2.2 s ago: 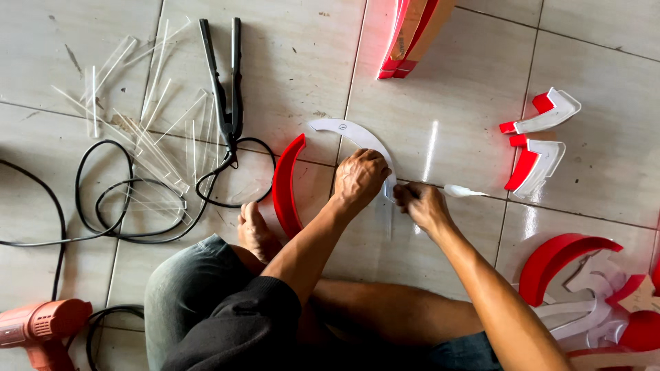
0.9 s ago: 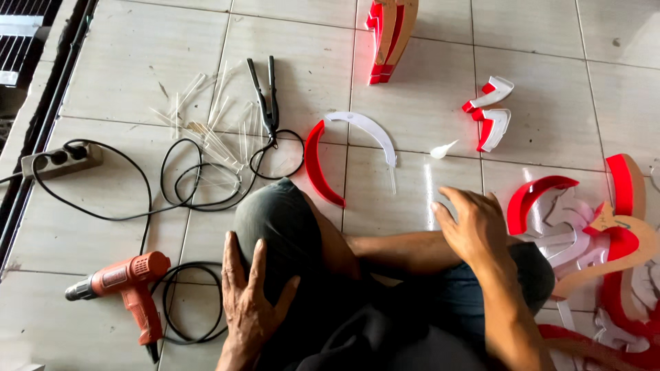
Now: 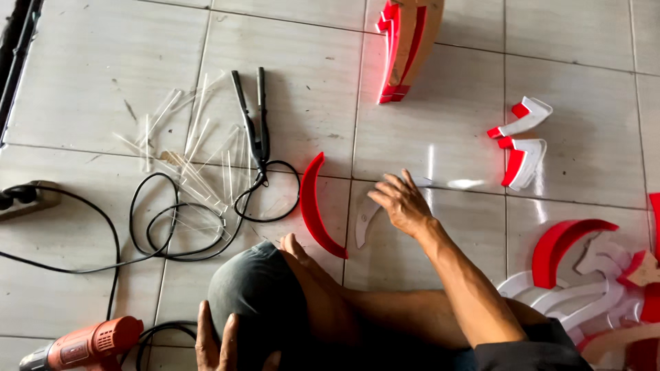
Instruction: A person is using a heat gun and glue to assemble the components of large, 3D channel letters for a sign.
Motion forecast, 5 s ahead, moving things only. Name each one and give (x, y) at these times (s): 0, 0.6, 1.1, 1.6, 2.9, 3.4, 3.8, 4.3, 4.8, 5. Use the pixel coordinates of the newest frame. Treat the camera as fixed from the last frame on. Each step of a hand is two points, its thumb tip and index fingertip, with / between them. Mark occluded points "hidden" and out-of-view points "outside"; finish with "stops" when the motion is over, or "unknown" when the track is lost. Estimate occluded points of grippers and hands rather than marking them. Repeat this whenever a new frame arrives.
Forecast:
flat white curved letter piece: (372, 205) (370, 226) (409, 231) (381, 220) (387, 259) (390, 209) (380, 208) (351, 220) (361, 220) (361, 220)
red curved channel letter piece: (309, 207) (309, 207) (309, 207) (309, 207) (309, 207) (320, 196) (315, 123) (311, 102) stops
black hair straightener: (257, 126) (257, 126) (257, 126) (257, 126) (257, 126) (257, 126) (257, 126) (259, 129) (323, 145) (403, 187)
left hand: (278, 349)/(234, 318) (282, 351)/(238, 319) (281, 350)/(238, 319) (281, 351)/(239, 319) outside/(207, 323) (349, 245)/(364, 227) (334, 159)/(342, 155) (277, 158)/(240, 131) (309, 183)/(309, 144) (379, 211)/(396, 190)
right hand: (389, 199)/(371, 193) (383, 243)/(378, 247) (421, 244)/(420, 228) (378, 230)/(396, 220) outside (401, 255)/(408, 232) (379, 238)/(393, 212) (346, 245)/(358, 212) (394, 184)/(374, 131) (412, 187)/(409, 153)

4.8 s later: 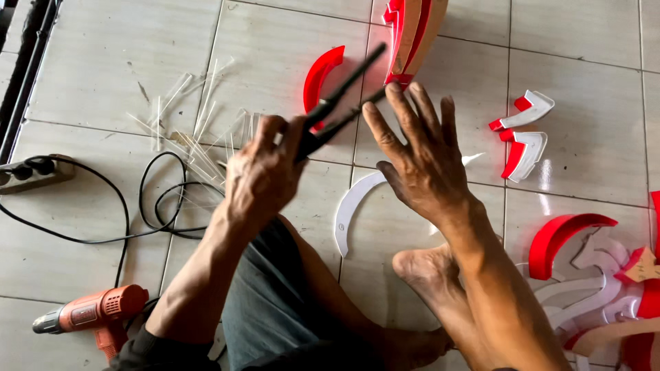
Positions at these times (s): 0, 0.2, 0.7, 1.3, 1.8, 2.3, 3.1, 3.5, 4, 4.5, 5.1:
flat white curved letter piece: (353, 196) (353, 196) (350, 203) (372, 190) stops
black hair straightener: (320, 124) (393, 164) (463, 142) (421, 166) (376, 183) (382, 193) (387, 198) (392, 200) (393, 207) (384, 210) (390, 194)
left hand: (304, 159)/(305, 120) (367, 181)/(383, 160) (349, 233)/(352, 230) (413, 191)/(408, 144) (388, 205)/(387, 167) (389, 205)/(389, 177) (385, 199)/(391, 183) (383, 193)/(392, 186) (386, 204)/(394, 191) (380, 213)/(386, 198) (392, 191)/(397, 184)
right hand: (387, 164)/(366, 107) (403, 167)/(398, 129) (433, 168)/(448, 140) (387, 187)/(406, 151) (443, 221)/(441, 209) (443, 220)/(439, 209) (443, 218)/(439, 209) (441, 218)/(438, 209) (438, 221)/(435, 215) (405, 219)/(403, 194) (410, 217)/(401, 202)

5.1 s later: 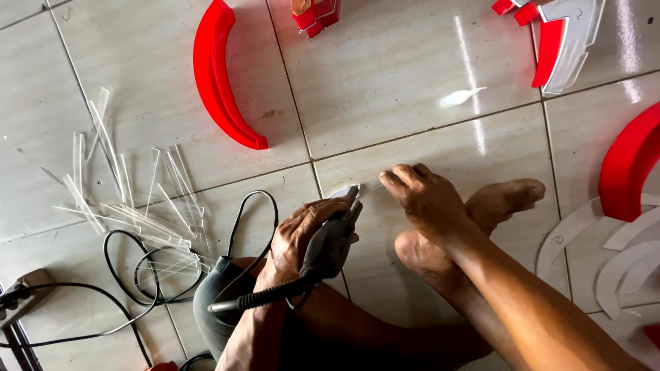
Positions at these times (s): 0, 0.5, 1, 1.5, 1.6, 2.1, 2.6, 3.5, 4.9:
black hair straightener: (332, 242) (335, 239) (351, 244) (360, 228) (358, 230) (359, 223) (355, 223) (357, 218) (358, 218)
left hand: (340, 227)/(348, 205) (343, 225)/(349, 203) (353, 226)/(355, 210) (357, 232)/(349, 214) stops
right hand: (407, 192)/(388, 178) (406, 198)/(388, 178) (412, 193)/(389, 179) (419, 178)/(409, 158) (447, 172)/(447, 149) (452, 169)/(469, 152) (450, 175)/(464, 152) (455, 170)/(465, 151) (457, 171)/(467, 151)

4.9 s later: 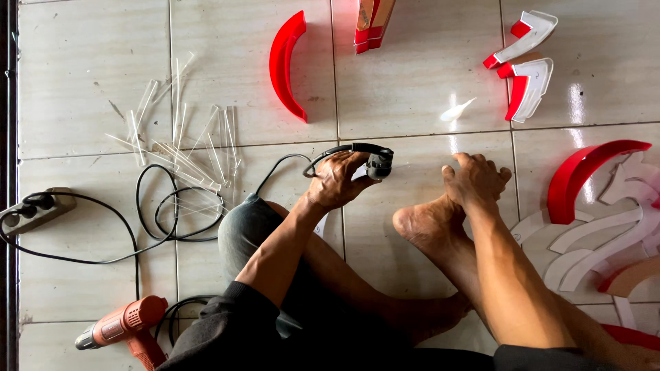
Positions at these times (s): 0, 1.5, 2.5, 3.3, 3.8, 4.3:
right hand: (448, 168)/(456, 158) (403, 185)/(408, 183) (402, 187)/(394, 170) stops

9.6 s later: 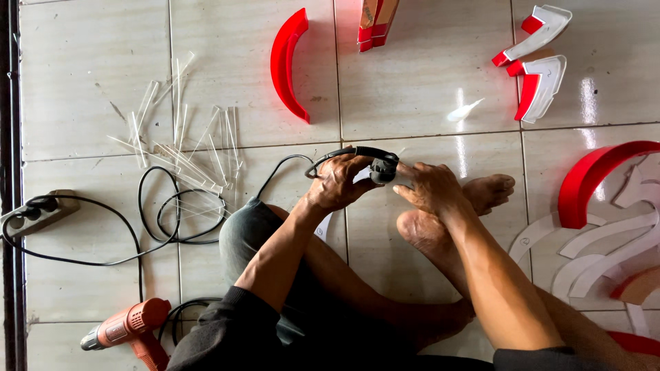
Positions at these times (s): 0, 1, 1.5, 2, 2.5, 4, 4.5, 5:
flat white curved letter piece: (324, 226) (324, 226) (324, 226) (324, 226) (324, 226) (324, 226) (324, 226) (349, 180)
black hair straightener: (383, 170) (386, 169) (385, 169) (385, 167) (384, 168) (205, 113) (211, 124) (211, 124)
left hand: (384, 181)/(378, 160) (381, 184)/(379, 161) (382, 182)/(380, 160) (383, 181)/(380, 160) (385, 182)/(381, 159) (214, 91)/(219, 104) (257, 108)/(250, 118) (355, 191)/(349, 175)
right hand: (399, 188)/(394, 164) (398, 186)/(404, 179) (396, 188)/(407, 179) (395, 186)/(404, 178) (395, 186)/(400, 175) (405, 176)/(403, 167) (406, 173)/(405, 172) (403, 176)/(409, 179)

